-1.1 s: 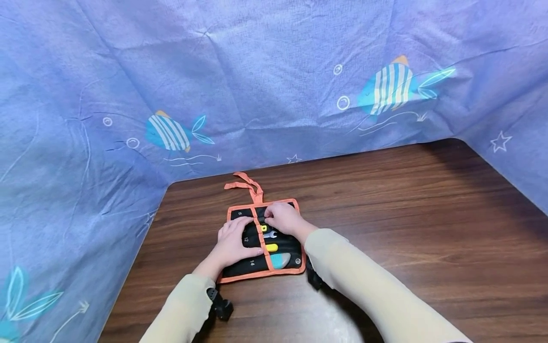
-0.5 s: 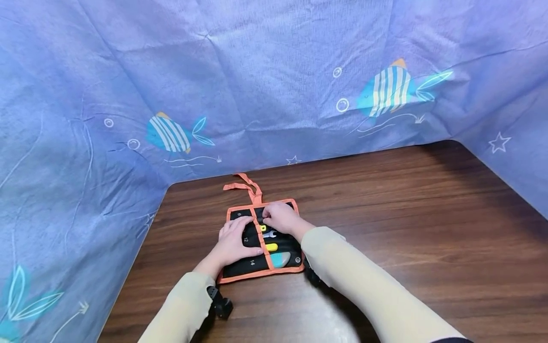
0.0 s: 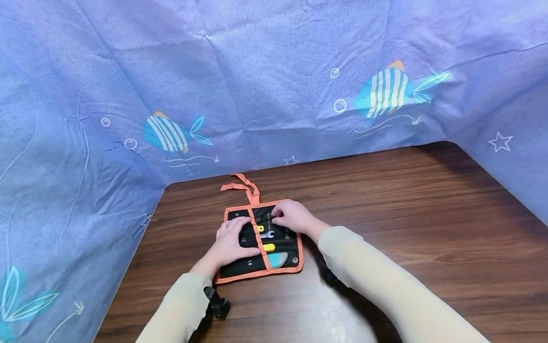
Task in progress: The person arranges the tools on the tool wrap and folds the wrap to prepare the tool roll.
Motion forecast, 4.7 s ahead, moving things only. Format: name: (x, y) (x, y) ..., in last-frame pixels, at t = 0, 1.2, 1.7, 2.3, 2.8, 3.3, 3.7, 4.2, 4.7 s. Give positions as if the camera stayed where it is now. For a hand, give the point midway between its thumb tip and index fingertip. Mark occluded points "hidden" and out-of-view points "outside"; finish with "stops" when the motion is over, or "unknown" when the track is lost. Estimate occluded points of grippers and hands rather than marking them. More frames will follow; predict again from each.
right hand: (271, 220) (308, 221) (298, 236) (293, 244) (290, 252) (289, 259) (287, 261) (285, 258) (278, 246)

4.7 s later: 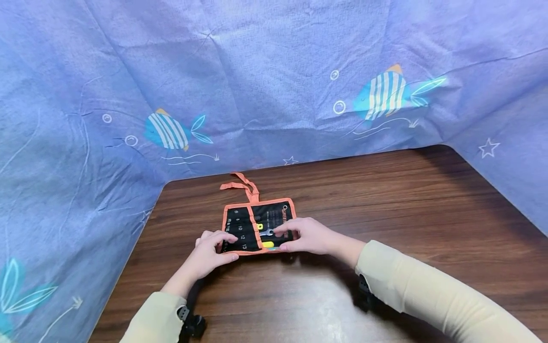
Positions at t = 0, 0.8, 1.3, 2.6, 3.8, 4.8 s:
left hand: (238, 250) (237, 237) (239, 242) (242, 239) (243, 233) (248, 233)
right hand: (277, 243) (270, 246) (272, 239) (277, 235) (272, 226) (276, 226)

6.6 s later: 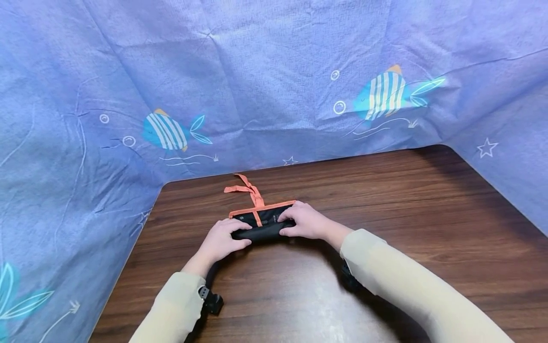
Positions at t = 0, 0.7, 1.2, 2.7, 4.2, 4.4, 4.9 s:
left hand: (250, 236) (252, 236) (251, 232) (255, 223) (245, 227) (242, 226) (238, 223)
right hand: (279, 230) (280, 231) (278, 228) (279, 228) (293, 221) (295, 219) (297, 211)

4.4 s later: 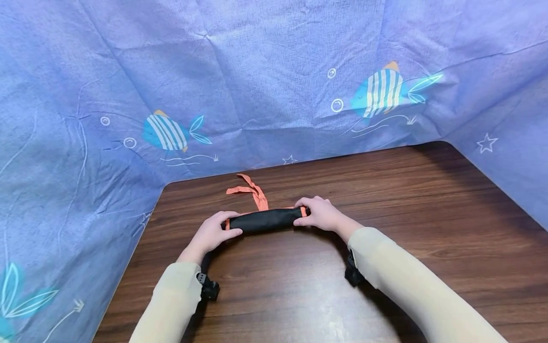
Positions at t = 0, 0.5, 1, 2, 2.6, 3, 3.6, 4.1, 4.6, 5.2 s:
black tool wrap with orange trim and ties: (266, 221) (265, 217) (266, 218) (266, 217) (267, 214) (266, 212) (266, 208) stops
left hand: (241, 224) (238, 222) (235, 225) (232, 217) stops
right hand: (294, 217) (296, 210) (298, 212) (299, 207) (298, 206) stops

